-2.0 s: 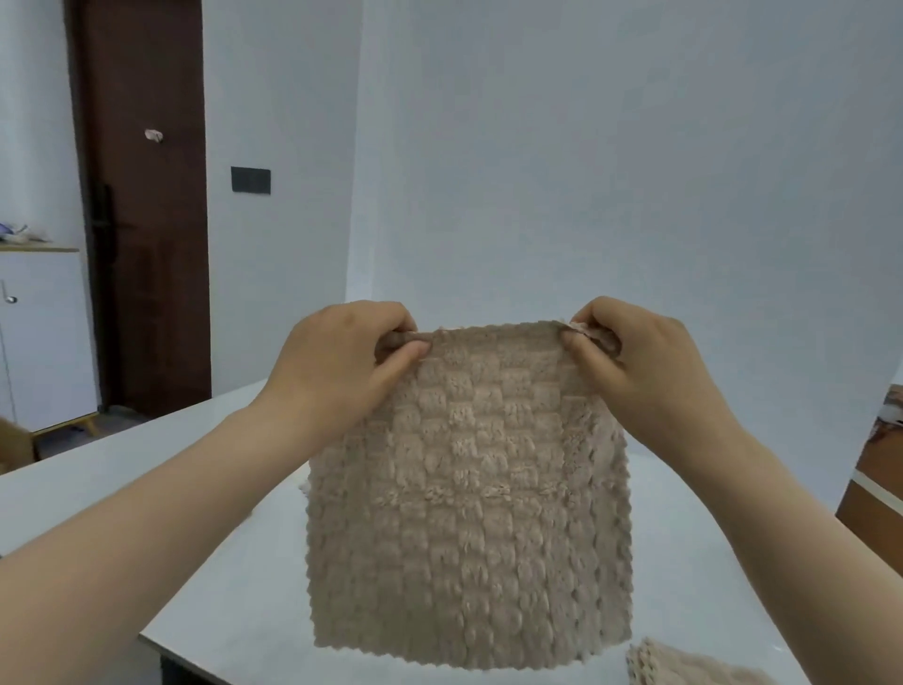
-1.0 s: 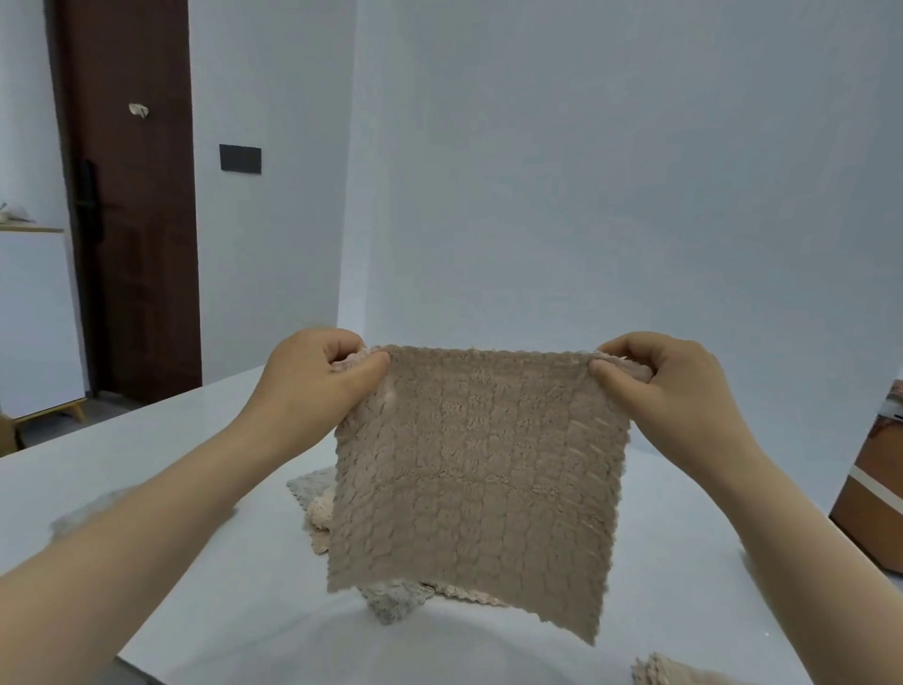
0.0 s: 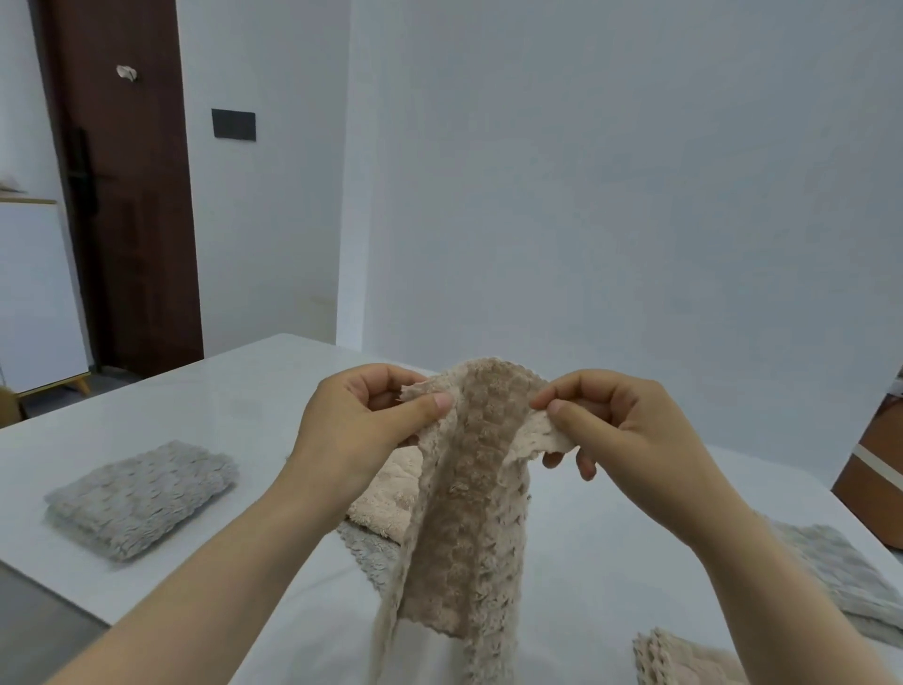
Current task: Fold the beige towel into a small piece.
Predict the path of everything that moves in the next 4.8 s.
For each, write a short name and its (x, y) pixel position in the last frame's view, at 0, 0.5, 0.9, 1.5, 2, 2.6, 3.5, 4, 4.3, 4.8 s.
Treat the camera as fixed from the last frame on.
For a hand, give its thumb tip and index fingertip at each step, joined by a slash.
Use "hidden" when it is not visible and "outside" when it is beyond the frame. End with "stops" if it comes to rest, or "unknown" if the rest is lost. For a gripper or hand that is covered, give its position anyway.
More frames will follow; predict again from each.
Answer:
beige textured towel: (466, 516) (452, 536) (447, 546) (453, 559) (459, 567) (431, 544) (449, 529) (369, 529) (407, 541) (430, 538)
left hand: (451, 401)/(441, 390) (453, 417)/(455, 410) (446, 434)/(458, 431) (466, 439)/(479, 436) (476, 445)/(488, 445) (404, 410)/(415, 424) (378, 365)/(387, 384) (391, 362)/(399, 386) (419, 373)/(424, 388) (443, 401)/(445, 397)
right hand: (557, 407)/(531, 415) (503, 442)/(497, 435) (474, 455)/(480, 465) (472, 440)/(476, 453) (480, 446)/(481, 459) (522, 458)/(527, 478) (545, 425)/(548, 401) (511, 434)/(503, 406) (437, 400)/(431, 367) (455, 385)/(464, 403)

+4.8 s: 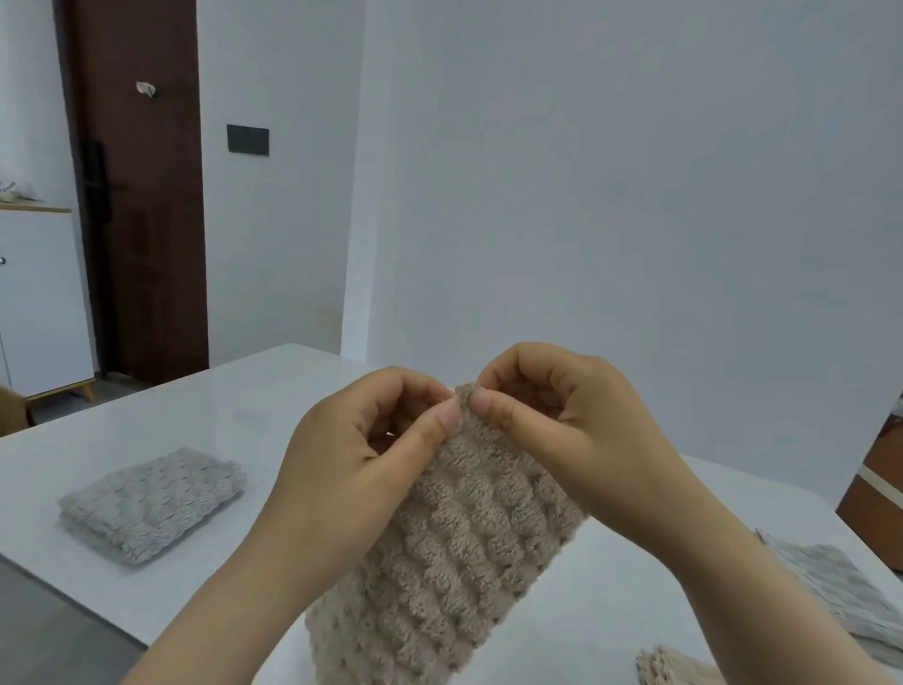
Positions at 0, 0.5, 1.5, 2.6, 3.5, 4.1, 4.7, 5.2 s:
beige textured towel: (444, 544) (457, 543) (482, 533) (512, 506) (497, 597) (477, 591) (478, 597) (472, 622)
left hand: (458, 413)/(459, 409) (465, 438)/(457, 428) (436, 523)/(434, 545) (405, 569)/(391, 602) (346, 545)/(355, 551) (326, 504)/(340, 503) (397, 511)/(405, 513) (452, 526)/(454, 526)
right hand: (469, 398)/(477, 415) (481, 383)/(483, 400) (534, 360)/(531, 370) (593, 367)/(591, 375) (645, 502)/(637, 513) (623, 517)/(620, 529) (573, 519)/(576, 531) (491, 547)/(495, 555)

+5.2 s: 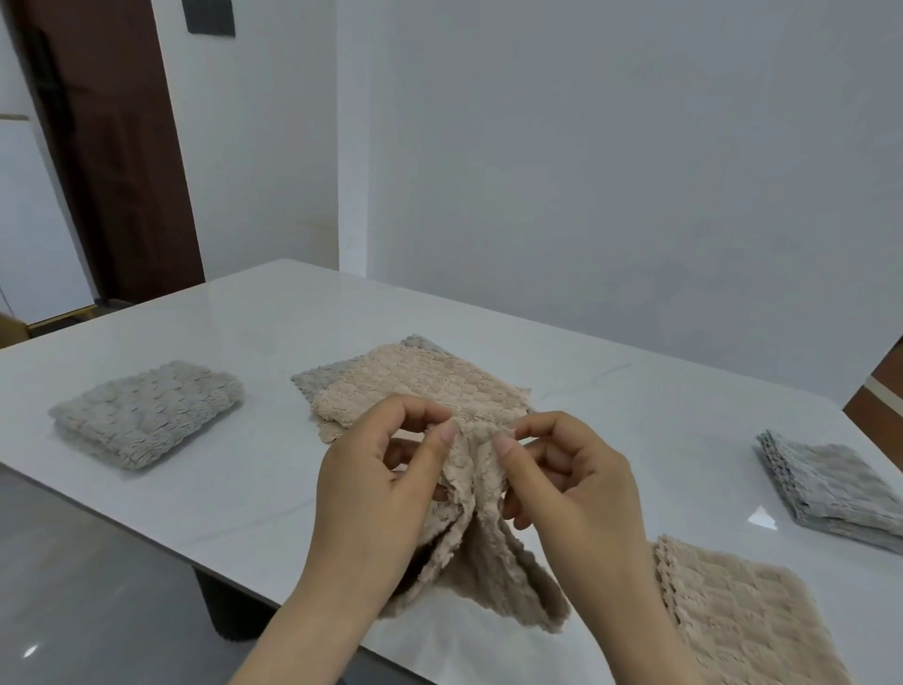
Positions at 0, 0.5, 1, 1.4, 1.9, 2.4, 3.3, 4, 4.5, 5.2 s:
beige textured towel: (476, 516) (458, 528) (456, 542) (447, 546) (448, 547) (433, 537) (395, 505) (423, 472) (390, 372) (397, 329)
left hand: (454, 422)/(455, 422) (445, 460)/(433, 431) (444, 461)/(438, 447) (440, 461)/(437, 452) (449, 470)/(440, 458) (415, 461)/(417, 458) (366, 438)/(369, 429) (383, 433)/(399, 383) (377, 314)/(379, 274) (398, 257)/(370, 210)
right hand: (496, 443)/(501, 450) (494, 447)/(472, 425) (461, 466)/(470, 466) (463, 463)/(473, 469) (456, 462)/(465, 464) (481, 487)/(488, 474) (465, 508)/(462, 480) (497, 432)/(502, 410) (442, 481)/(461, 411) (456, 410)/(450, 379)

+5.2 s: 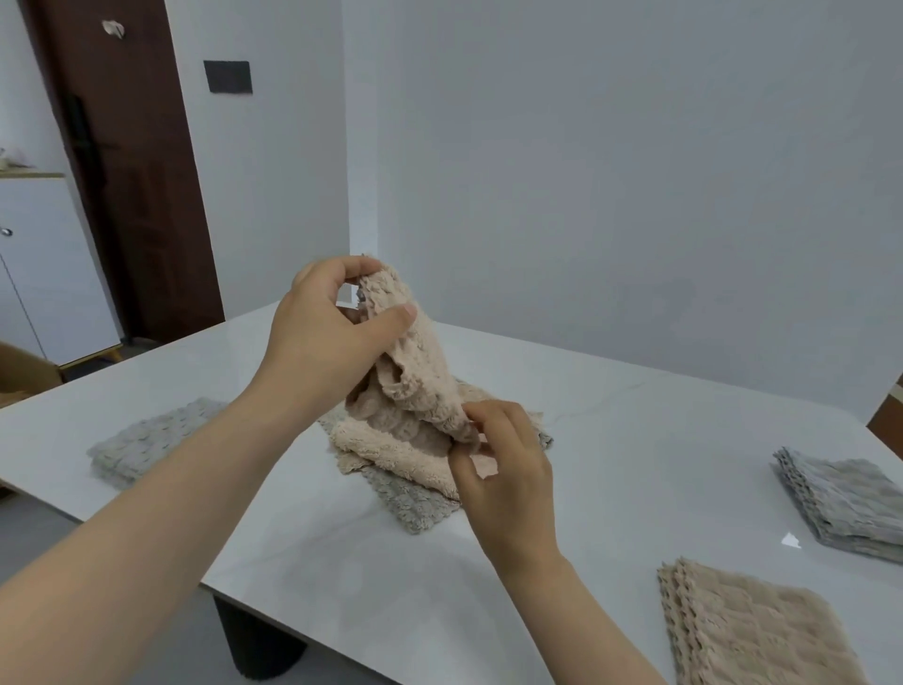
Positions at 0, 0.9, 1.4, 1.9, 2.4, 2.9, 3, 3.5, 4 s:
beige textured towel: (409, 364) (428, 377) (465, 390) (537, 412) (619, 416) (653, 394) (655, 389) (657, 385) (661, 374)
left hand: (407, 300)/(381, 258) (409, 354)/(402, 279) (418, 368)/(430, 298) (510, 387)/(526, 360) (598, 435)/(602, 372) (629, 400)/(629, 386) (629, 395)/(632, 382) (630, 380)/(628, 374) (638, 367)/(639, 354)
right hand: (467, 439)/(460, 410) (508, 380)/(478, 396) (517, 379)/(518, 414) (586, 401)/(572, 371) (655, 408)/(647, 388) (688, 387)/(691, 398) (686, 382)/(688, 392) (685, 378)/(683, 384) (692, 380)/(685, 375)

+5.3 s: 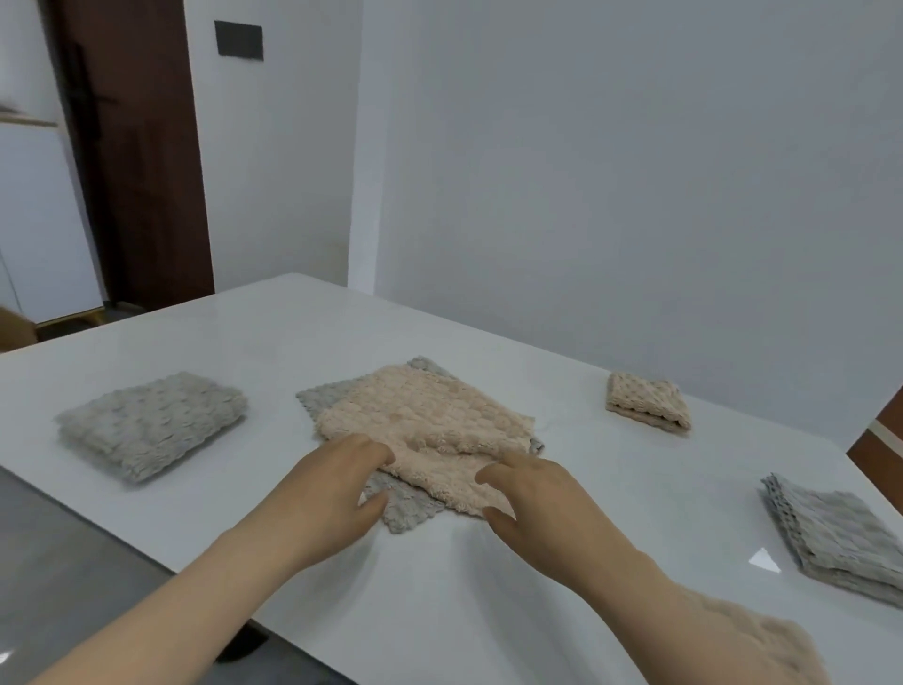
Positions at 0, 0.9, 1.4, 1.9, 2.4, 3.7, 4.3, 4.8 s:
beige textured towel: (426, 428) (425, 429) (425, 421) (426, 410) (450, 441) (463, 464) (463, 488) (455, 502)
left hand: (395, 480)/(405, 445) (403, 478)/(399, 463) (430, 473)/(400, 460) (396, 436)/(387, 449) (399, 411)/(369, 423) (325, 316)/(291, 361) (398, 347)/(376, 395) (430, 385)/(443, 383)
right hand: (483, 496)/(471, 472) (468, 492)/(460, 490) (462, 468)/(456, 476) (463, 431)/(455, 436) (493, 392)/(484, 397) (619, 364)/(617, 377) (561, 382)/(555, 388) (510, 397)/(478, 395)

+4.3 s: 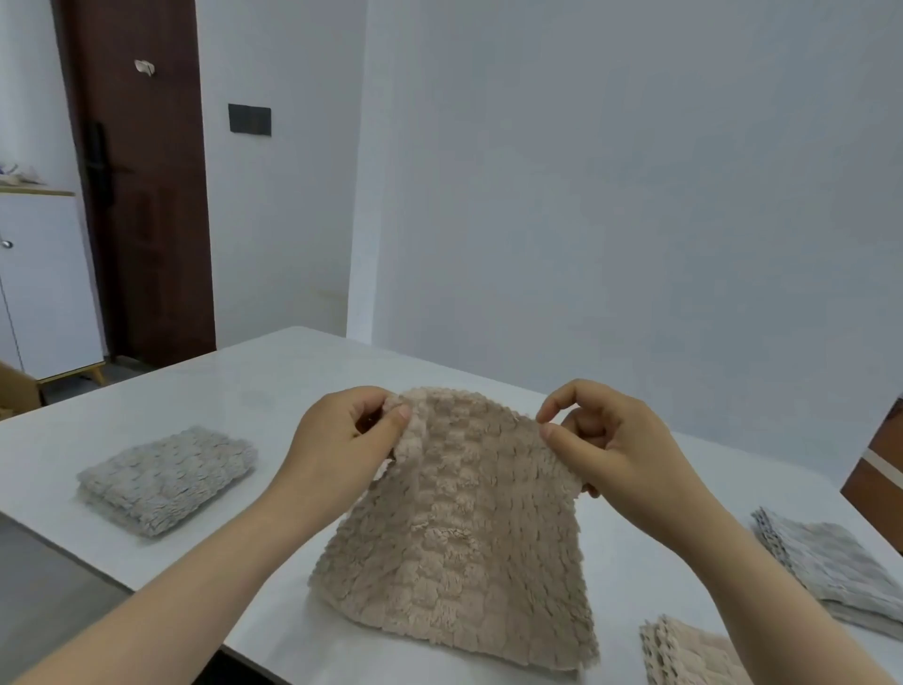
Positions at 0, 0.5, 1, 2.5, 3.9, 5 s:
beige textured towel: (466, 530) (455, 539) (446, 548) (423, 554) (434, 487) (444, 520)
left hand: (406, 400)/(387, 443) (435, 433)/(446, 430) (438, 446)/(455, 449) (415, 444)/(417, 454) (351, 349)/(364, 363) (453, 422)/(444, 406)
right hand: (548, 427)/(543, 432) (505, 441)/(476, 440) (454, 457)/(476, 472) (444, 465)/(453, 468) (506, 384)/(497, 344) (464, 369)/(469, 377)

